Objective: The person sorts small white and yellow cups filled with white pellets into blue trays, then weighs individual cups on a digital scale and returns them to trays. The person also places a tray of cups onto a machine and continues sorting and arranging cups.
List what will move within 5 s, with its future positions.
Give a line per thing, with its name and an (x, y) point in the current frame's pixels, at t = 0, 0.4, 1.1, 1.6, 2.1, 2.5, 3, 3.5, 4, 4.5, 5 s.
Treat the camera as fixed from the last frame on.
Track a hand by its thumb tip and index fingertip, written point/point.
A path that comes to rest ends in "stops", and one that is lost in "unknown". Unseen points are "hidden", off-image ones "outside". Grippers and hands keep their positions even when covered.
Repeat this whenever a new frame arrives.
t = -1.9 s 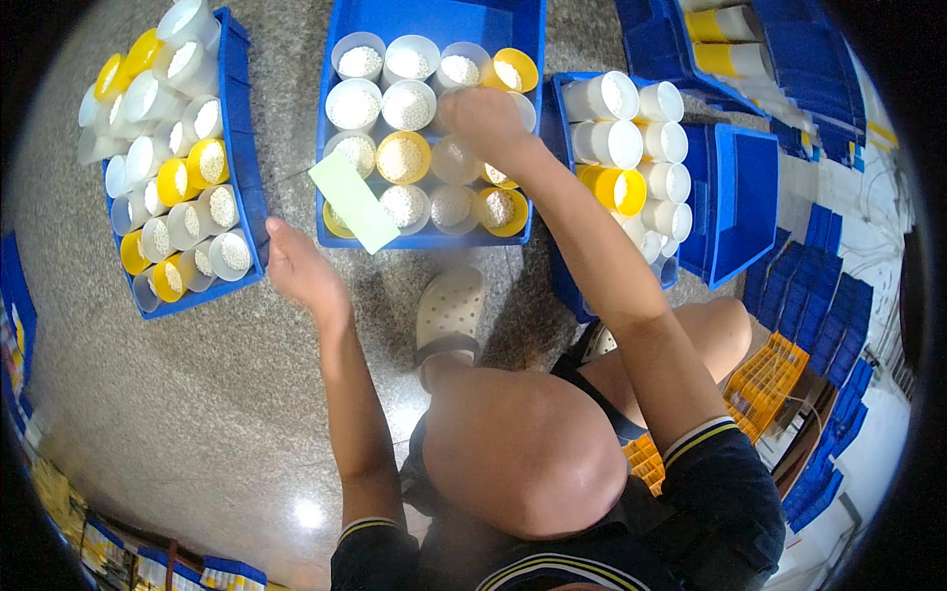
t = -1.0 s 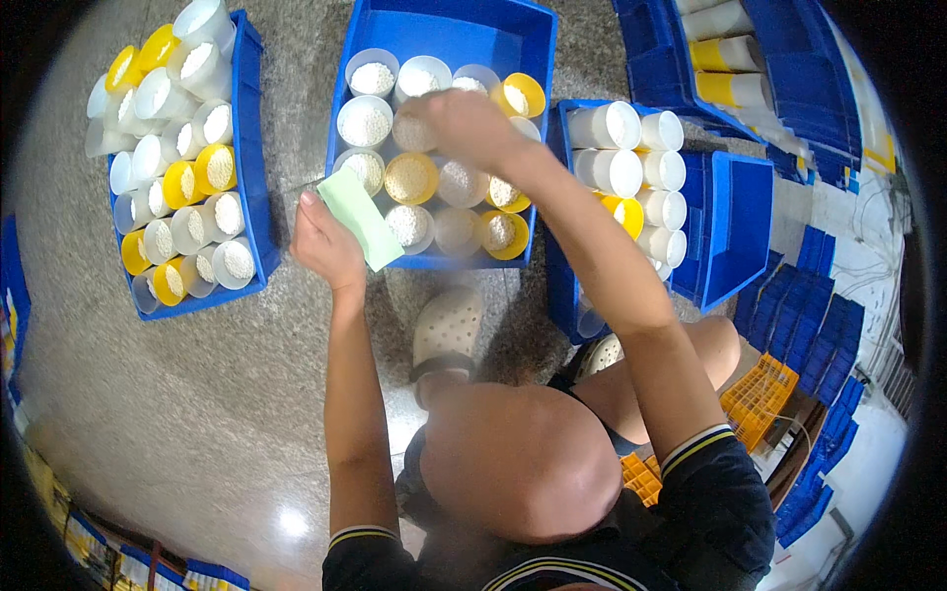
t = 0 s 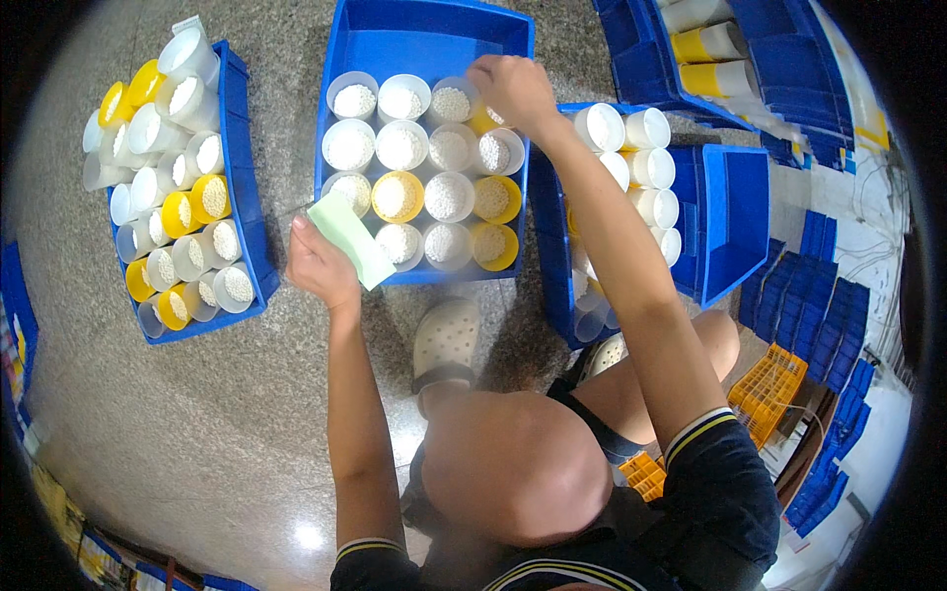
left hand: (298, 218)/(321, 226) (297, 217)/(320, 230) (296, 218)/(320, 228) (298, 219)/(320, 232) (291, 222)/(305, 242) (275, 220)/(281, 224) (254, 216)/(270, 232) (255, 218)/(271, 239) (267, 220)/(278, 230) (279, 224)/(302, 241) (283, 218)/(302, 229)
right hand: (474, 74)/(474, 72) (508, 79)/(499, 70) (493, 106)/(493, 87) (499, 97)/(496, 83) (398, 115)/(400, 74) (327, 146)/(342, 117) (307, 144)/(319, 112) (313, 143)/(324, 109) (329, 144)/(336, 101) (593, 133)/(583, 114) (598, 148)/(582, 133)

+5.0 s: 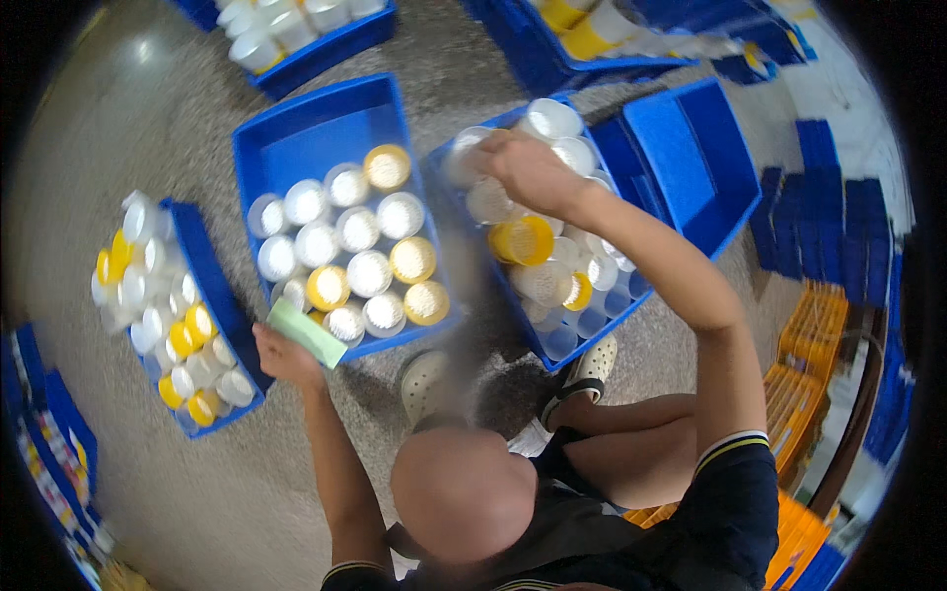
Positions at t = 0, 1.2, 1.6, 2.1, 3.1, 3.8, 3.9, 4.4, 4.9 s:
left hand: (256, 326)/(279, 327) (258, 324)/(270, 322) (252, 324)/(272, 327) (249, 325)/(266, 326) (245, 324)/(255, 326) (247, 324)/(264, 328) (248, 325)/(266, 329) (253, 321)/(271, 328) (248, 271)/(261, 266)
right hand: (496, 169)/(477, 160) (515, 102)/(510, 85) (543, 117)/(550, 109) (544, 114)/(549, 112) (589, 179)/(582, 166) (587, 172)/(581, 159) (590, 173)/(582, 164) (581, 186)/(565, 171) (539, 141)/(546, 134)

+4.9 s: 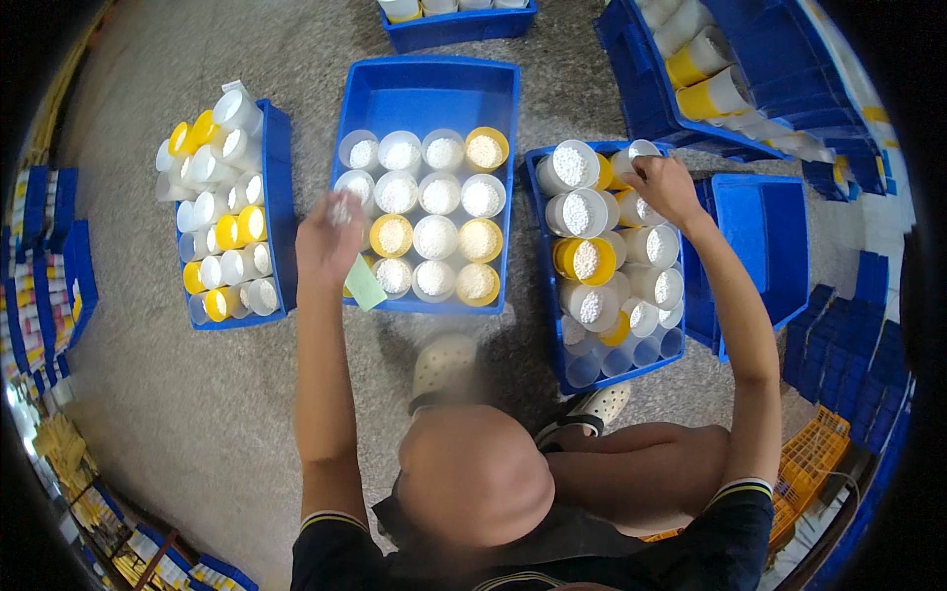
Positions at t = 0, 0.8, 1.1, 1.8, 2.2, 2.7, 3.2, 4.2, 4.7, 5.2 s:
white cup of pellets: (633, 160) (657, 155) (685, 159) (573, 299) hidden hidden hidden hidden hidden hidden
left hand: (320, 193)/(335, 193) (397, 101)/(384, 97) (439, 137)/(428, 113) (589, 345)/(588, 251) unknown
right hand: (629, 178)/(637, 175) (672, 176)/(679, 173) (693, 187)/(698, 178) (617, 354)/(581, 308) unknown

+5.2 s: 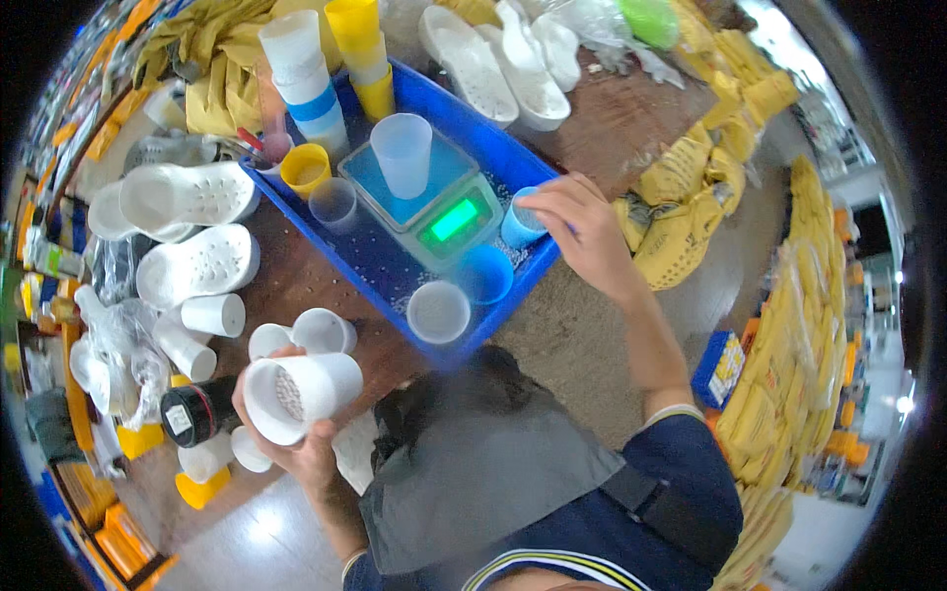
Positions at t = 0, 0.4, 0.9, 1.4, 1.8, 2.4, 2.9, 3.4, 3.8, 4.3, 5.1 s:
white cup of pellets: (300, 393) (313, 389) (321, 340) (326, 271) (344, 241) (329, 145) (314, 173) (359, 300) (406, 275) (364, 168) (398, 488)
clear plastic weighing cup: (402, 154) (402, 154) (402, 154) (402, 154) (397, 155) (410, 152) (405, 159) (405, 159) (403, 160) (402, 167) (399, 181)
left hand: (323, 425)/(250, 363) (323, 394)/(251, 394) (335, 345)/(264, 336) (347, 271)/(277, 262) (375, 240)/(300, 229) (381, 151)/(386, 114) (351, 194)/(287, 138) (312, 260)/(328, 243) (381, 226)/(374, 225) (491, 276)/(407, 223) (431, 481)/(366, 480)
right hand: (541, 222)/(529, 209) (506, 240)/(491, 232) (499, 248)/(486, 232) (490, 153)/(477, 119) (422, 186)/(398, 124) (407, 198)/(394, 138) (458, 156)/(440, 93) (446, 166)/(418, 110) (417, 193)/(381, 138) (422, 230)/(394, 260) (492, 256)/(472, 205)

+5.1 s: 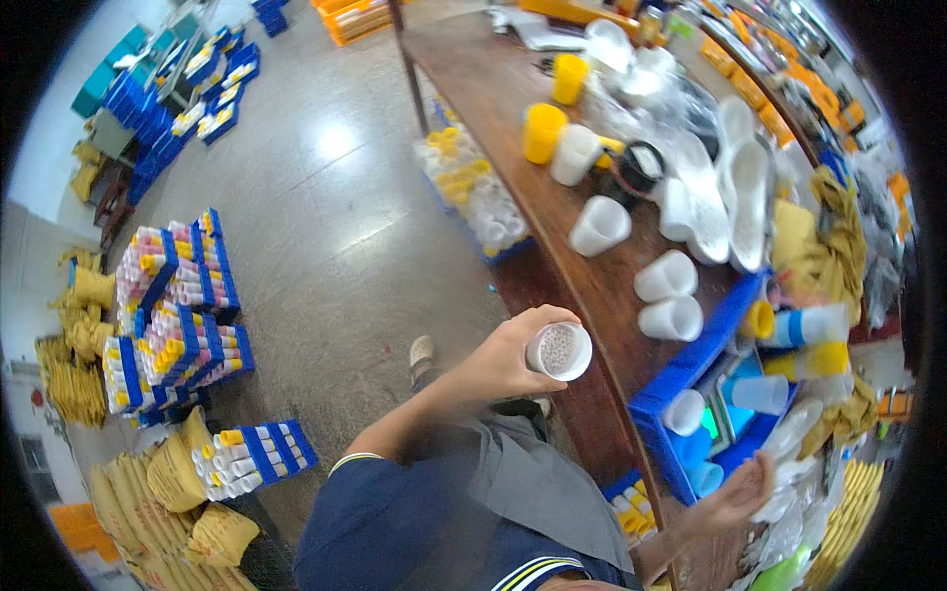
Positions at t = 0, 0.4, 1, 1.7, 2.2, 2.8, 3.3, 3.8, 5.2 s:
white cup of pellets: (558, 352) (330, 261) (245, 128) (228, 51) (227, 35) (220, 40) (225, 69) (228, 79) (209, 70)
left hand: (559, 385)/(575, 324) (390, 302)/(398, 270) (268, 151)/(268, 144) (242, 60)/(242, 57) (224, 69)/(223, 77) (227, 76)/(228, 84) (241, 62)/(238, 74) (236, 59)/(234, 69) (221, 58)/(222, 63)
right hand: (725, 453)/(756, 441) (380, 324)/(371, 291) (273, 146)/(268, 148) (249, 57)/(244, 58) (240, 38)/(239, 38) (228, 38)/(227, 37) (229, 68)/(230, 67) (230, 80)/(229, 80) (218, 54)/(217, 58)

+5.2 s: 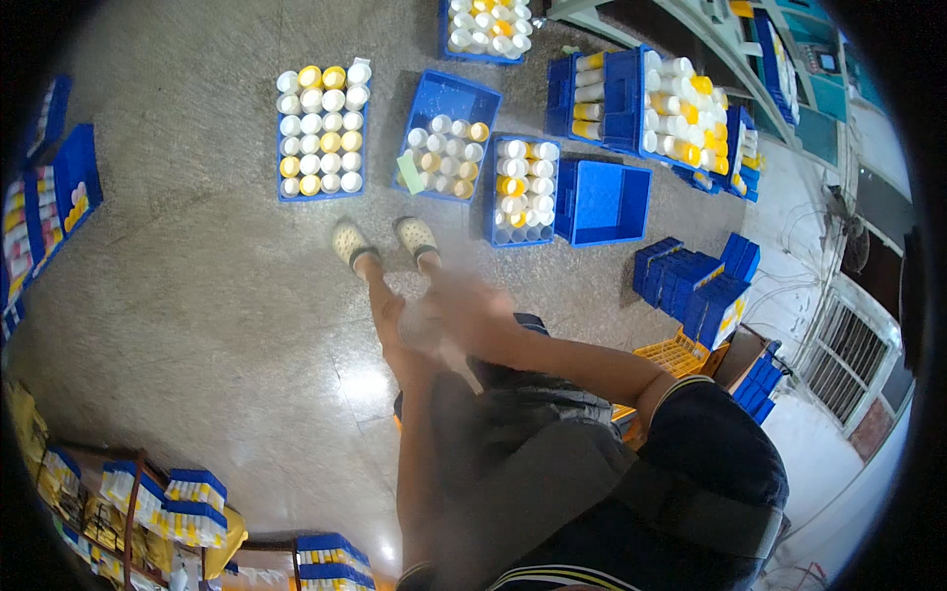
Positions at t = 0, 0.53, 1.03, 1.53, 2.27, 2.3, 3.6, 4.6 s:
translucent cup of pellets: (422, 322) (385, 348) (371, 346) (164, 454) (101, 513) (103, 515) hidden hidden
left hand: (416, 313)/(398, 298) (389, 343)/(373, 326) (380, 332)/(362, 317) (169, 440)/(151, 424) (92, 501)/(96, 508) (95, 504)/(100, 511) unknown
right hand: (429, 329)/(423, 307) (386, 383)/(377, 353) (396, 386)/(380, 363) (193, 481)/(168, 469) unknown

